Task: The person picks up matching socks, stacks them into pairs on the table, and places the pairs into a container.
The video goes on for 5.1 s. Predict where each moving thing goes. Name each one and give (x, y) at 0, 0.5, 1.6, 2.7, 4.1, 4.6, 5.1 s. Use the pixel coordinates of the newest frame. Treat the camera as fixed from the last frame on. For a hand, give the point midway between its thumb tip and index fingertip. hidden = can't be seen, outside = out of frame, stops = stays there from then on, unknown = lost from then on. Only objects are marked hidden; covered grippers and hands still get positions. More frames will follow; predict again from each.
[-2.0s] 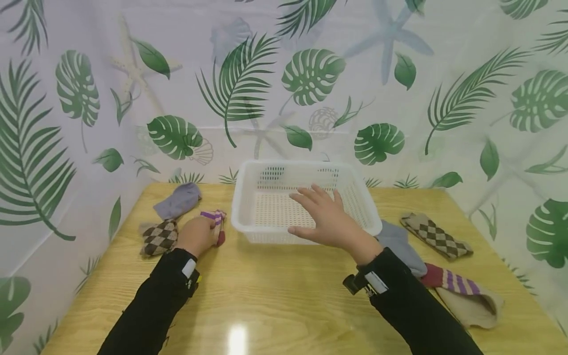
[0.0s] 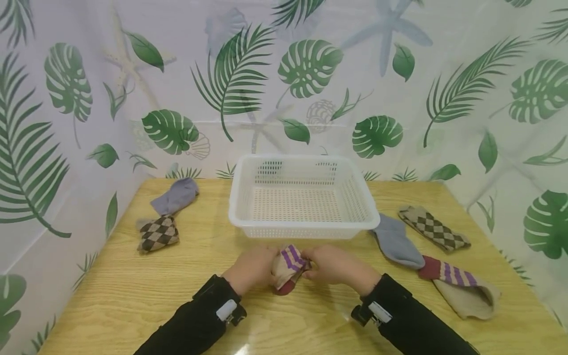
beige sock with purple stripes and maroon ends: (288, 268) (288, 266) (276, 256) (291, 277) (297, 264) (304, 263) (304, 263)
beige sock with purple stripes and maroon ends: (462, 287) (462, 287) (462, 287) (462, 287) hidden (451, 290) (391, 252)
left hand: (289, 262) (286, 264) (276, 252) (272, 274) (270, 255) (266, 250) (301, 250)
right hand: (310, 261) (310, 261) (332, 242) unknown

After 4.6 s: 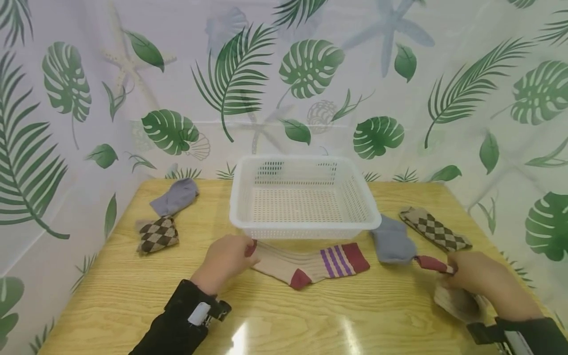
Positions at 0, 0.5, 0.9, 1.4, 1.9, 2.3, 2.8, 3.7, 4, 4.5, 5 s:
beige sock with purple stripes and maroon ends: (299, 266) (299, 266) (299, 266) (299, 266) (299, 266) (299, 266) (299, 266) (299, 266) (299, 266) (299, 266) (314, 282)
beige sock with purple stripes and maroon ends: (453, 292) (394, 254) (352, 253) (332, 233) (297, 267) (298, 267) (297, 266) (302, 259) (299, 263) stops
left hand: (266, 252) (302, 251) (327, 249) (309, 260) (259, 255) (254, 281) (253, 269) (255, 235) (255, 235) (259, 234) (260, 243)
right hand: (441, 267) (404, 229) (367, 221) (370, 198) (371, 267) (364, 277) (365, 266) (367, 232) (363, 240) (361, 245) (355, 244)

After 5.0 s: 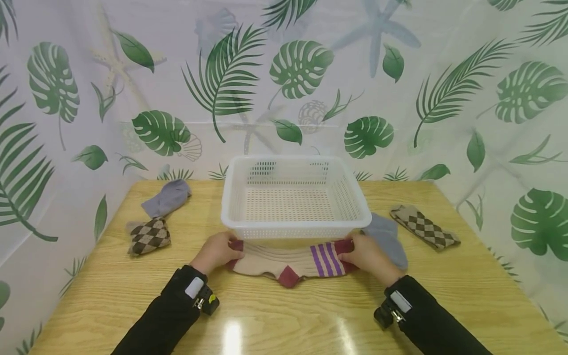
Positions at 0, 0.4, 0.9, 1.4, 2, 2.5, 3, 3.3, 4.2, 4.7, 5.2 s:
beige sock with purple stripes and maroon ends: (289, 262) (288, 263) (286, 259) (287, 256) (288, 232) (289, 212) (288, 199) (289, 204) (290, 211) stops
left hand: (253, 242) (253, 241) (250, 239) (249, 241) (241, 205) (244, 186) (253, 175) (262, 180) (278, 197) (286, 227) (282, 220)
right hand: (347, 242) (344, 241) (346, 234) (349, 235) (359, 215) (355, 192) (345, 176) (340, 181) (326, 201) (305, 223) (316, 217)

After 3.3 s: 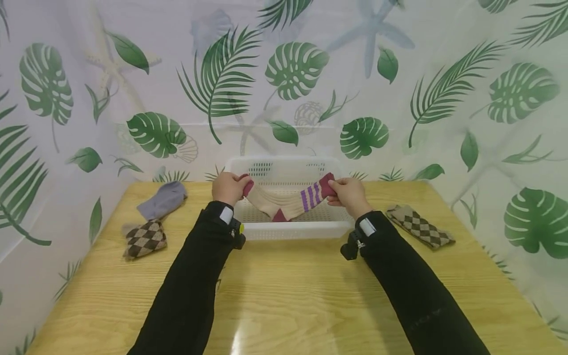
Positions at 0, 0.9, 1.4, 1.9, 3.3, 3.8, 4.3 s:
gray-blue sock: (379, 240) (379, 240) (379, 240) (379, 240) hidden (357, 262) (293, 288)
left hand: (258, 181) (275, 198) (283, 227) (279, 221) (229, 222) (270, 256) (297, 284)
right hand: (336, 181) (323, 201) (302, 223) (313, 217) unknown

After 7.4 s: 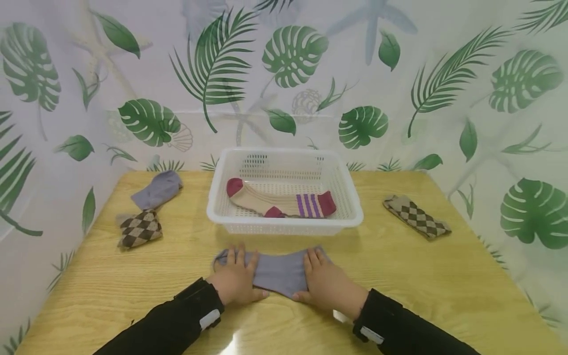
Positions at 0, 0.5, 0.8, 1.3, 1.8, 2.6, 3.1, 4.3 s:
gray-blue sock: (158, 190) (158, 190) (158, 190) (165, 190) (185, 186) (262, 214) (272, 237) (295, 255)
left hand: (275, 263) (253, 253) (205, 209) (187, 202) (195, 183) (261, 202) (282, 222) (275, 231)
right hand: (307, 268) (307, 269) (318, 272) (330, 277) (319, 278) (288, 244) (293, 236) (321, 238)

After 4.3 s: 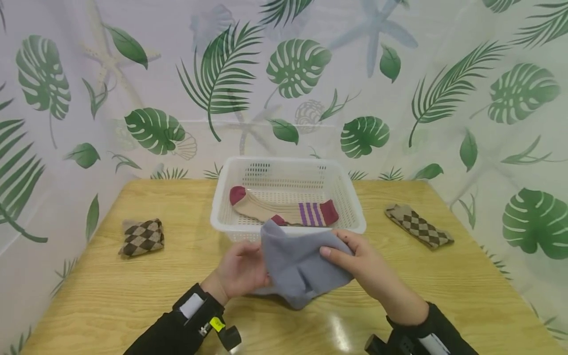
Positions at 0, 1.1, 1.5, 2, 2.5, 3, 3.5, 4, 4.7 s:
gray-blue sock: (300, 261) (284, 277) (284, 276) (286, 276) (287, 277) (287, 277) (282, 275) stops
left hand: (279, 238) (252, 255) (252, 258) (269, 259) (290, 270) (288, 269) (251, 253) (249, 256) (245, 262)
right hand: (325, 245) (328, 256) (325, 257) (315, 262) (302, 276) (307, 276) (333, 266) stops

